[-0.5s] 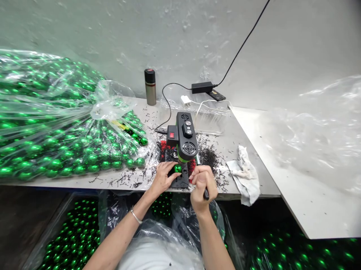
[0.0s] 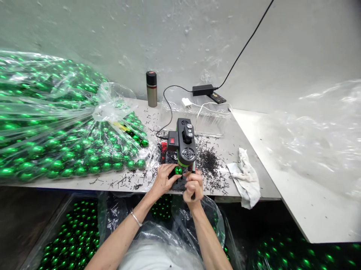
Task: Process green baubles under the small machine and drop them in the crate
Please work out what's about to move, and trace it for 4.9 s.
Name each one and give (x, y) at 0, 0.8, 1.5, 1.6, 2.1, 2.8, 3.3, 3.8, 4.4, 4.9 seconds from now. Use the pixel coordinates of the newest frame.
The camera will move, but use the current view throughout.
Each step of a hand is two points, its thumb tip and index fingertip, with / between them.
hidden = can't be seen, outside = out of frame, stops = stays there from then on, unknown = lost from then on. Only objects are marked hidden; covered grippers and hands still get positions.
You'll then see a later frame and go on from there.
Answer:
green bauble: (178, 170) (161, 231) hidden hidden hidden hidden hidden hidden hidden hidden
green bauble: hidden hidden (167, 165) (171, 168) (176, 171) stops
drill press lever with black grip: (193, 191) (204, 189) (210, 185) (210, 186) (208, 190) (207, 191) (198, 193) (197, 193) (197, 191) (212, 180)
left hand: (179, 174)/(179, 167) (151, 153)/(152, 149) (168, 167)/(168, 162) (174, 170)/(172, 164) (176, 175)/(177, 167) (180, 174)/(180, 167) stops
right hand: (194, 186)/(187, 189) (202, 177)/(195, 189) (205, 170)/(198, 185) (205, 170)/(198, 185) (203, 175)/(195, 187) (202, 177)/(195, 188) (197, 184)/(189, 190) (196, 186)/(188, 190) (195, 185)/(188, 189) (207, 167)/(200, 181)

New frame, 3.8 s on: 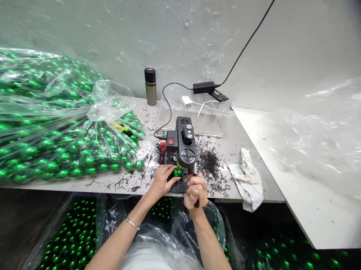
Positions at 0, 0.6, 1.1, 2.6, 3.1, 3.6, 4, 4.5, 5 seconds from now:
green bauble: hidden hidden hidden (163, 165) (176, 171) (177, 171) (177, 171) (178, 172) (169, 208)
drill press lever with black grip: (196, 197) (195, 194) (211, 184) (206, 192) (208, 193) (206, 195) (197, 197) (194, 195) (204, 193)
left hand: (178, 176)/(178, 168) (178, 175)/(179, 167) (179, 176)/(178, 168) (162, 163)/(163, 160) (177, 175)/(177, 167) (179, 175)/(178, 167) (179, 175)/(178, 168) (179, 175)/(178, 168) (174, 213)/(173, 184)
right hand: (195, 190)/(187, 193) (194, 188)/(187, 192) (206, 171)/(199, 186) (201, 178)/(194, 191) (203, 178)/(195, 190) (201, 182)/(194, 193) (196, 188)/(188, 193) (191, 188)/(185, 193) (199, 179)/(194, 192)

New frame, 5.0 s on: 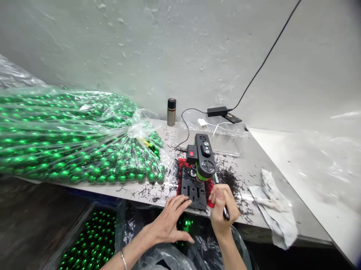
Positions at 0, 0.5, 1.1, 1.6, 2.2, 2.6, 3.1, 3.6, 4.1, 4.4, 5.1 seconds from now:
green bauble: hidden hidden (181, 182) (184, 180) (197, 184) (198, 183) (196, 183) (195, 187) (187, 209) (187, 209) hidden
drill press lever with black grip: (223, 205) (222, 206) (227, 205) (226, 205) (226, 207) (222, 209) (217, 211) (215, 209) (226, 204) stops
left hand: (192, 231)/(191, 199) (160, 161)/(161, 158) (180, 177)/(179, 176) (183, 178)/(183, 174) (196, 191)/(195, 183) (198, 191)/(197, 184) (198, 191)/(197, 184) (198, 190)/(197, 183) (180, 184)/(178, 172) (165, 170)/(167, 166) (188, 183)/(186, 174)
right hand: (218, 192)/(213, 204) (217, 193)/(212, 205) (221, 189)/(215, 202) (221, 190)/(214, 203) (219, 192)/(215, 205) (217, 197)/(210, 206) (215, 203)/(206, 207) (214, 201)/(207, 207) (222, 188)/(215, 202) (220, 189)/(213, 203) (219, 192)/(213, 205)

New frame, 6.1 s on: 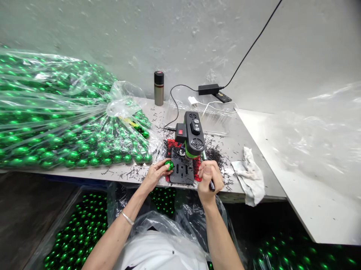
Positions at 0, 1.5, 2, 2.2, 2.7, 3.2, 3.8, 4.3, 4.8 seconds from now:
green bauble: (169, 165) (182, 165) (183, 166) (183, 166) (183, 166) (184, 166) hidden hidden hidden
green bauble: hidden hidden hidden hidden hidden hidden hidden (157, 138) (177, 159)
drill press lever with black grip: (210, 180) (211, 179) (207, 181) (203, 183) (202, 183) (206, 183) (211, 178) (211, 178) (216, 175)
left hand: (171, 165)/(171, 159) (183, 169)/(184, 161) (184, 169)/(184, 161) (184, 169)/(184, 162) (184, 169)/(184, 162) (185, 168)/(184, 161) (156, 144)/(156, 142) (160, 138)/(159, 135) (179, 161)/(176, 156)
right hand: (206, 168)/(200, 179) (206, 168)/(200, 179) (204, 171)/(198, 180) (202, 175)/(195, 181) (201, 177)/(194, 181) (205, 173)/(198, 181) (207, 165)/(201, 177) (207, 166)/(201, 178) (211, 160)/(204, 174)

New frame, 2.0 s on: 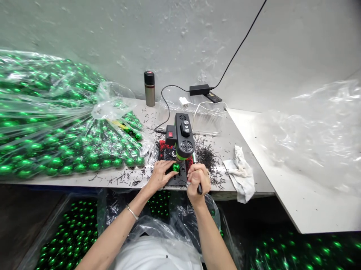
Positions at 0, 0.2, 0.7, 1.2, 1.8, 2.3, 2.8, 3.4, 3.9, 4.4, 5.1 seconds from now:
green bauble: hidden hidden hidden hidden hidden (148, 141) (169, 161) (176, 167) (176, 167) (177, 166) hidden
drill press lever with black grip: (198, 182) (195, 184) (194, 185) (197, 185) (202, 179) (201, 180) (206, 176) (202, 180) (195, 185) (193, 184) (202, 180)
left hand: (177, 171)/(177, 163) (177, 171)/(177, 163) (177, 171)/(177, 163) (177, 170)/(177, 163) (147, 146)/(148, 144) (151, 140)/(150, 137) (172, 162)/(169, 157) (178, 171)/(177, 163) (178, 171)/(177, 163) (178, 171)/(177, 163) (148, 149)/(148, 146)
right hand: (195, 173)/(189, 182) (193, 177)/(186, 183) (193, 178)/(186, 183) (196, 174)/(189, 183) (197, 166)/(192, 179) (198, 168)/(192, 180) (201, 162)/(194, 176) (198, 169)/(192, 180) (194, 179)/(186, 184) (192, 177)/(186, 184) (199, 166)/(191, 178)

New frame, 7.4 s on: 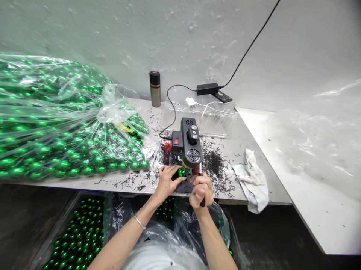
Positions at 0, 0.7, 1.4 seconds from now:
drill press lever with black grip: (202, 196) (217, 187) (214, 190)
left hand: (184, 176)/(182, 168) (181, 176)/(179, 168) (146, 148)/(149, 145)
right hand: (201, 189)/(193, 193) (210, 173)/(204, 189) (208, 173)/(203, 190)

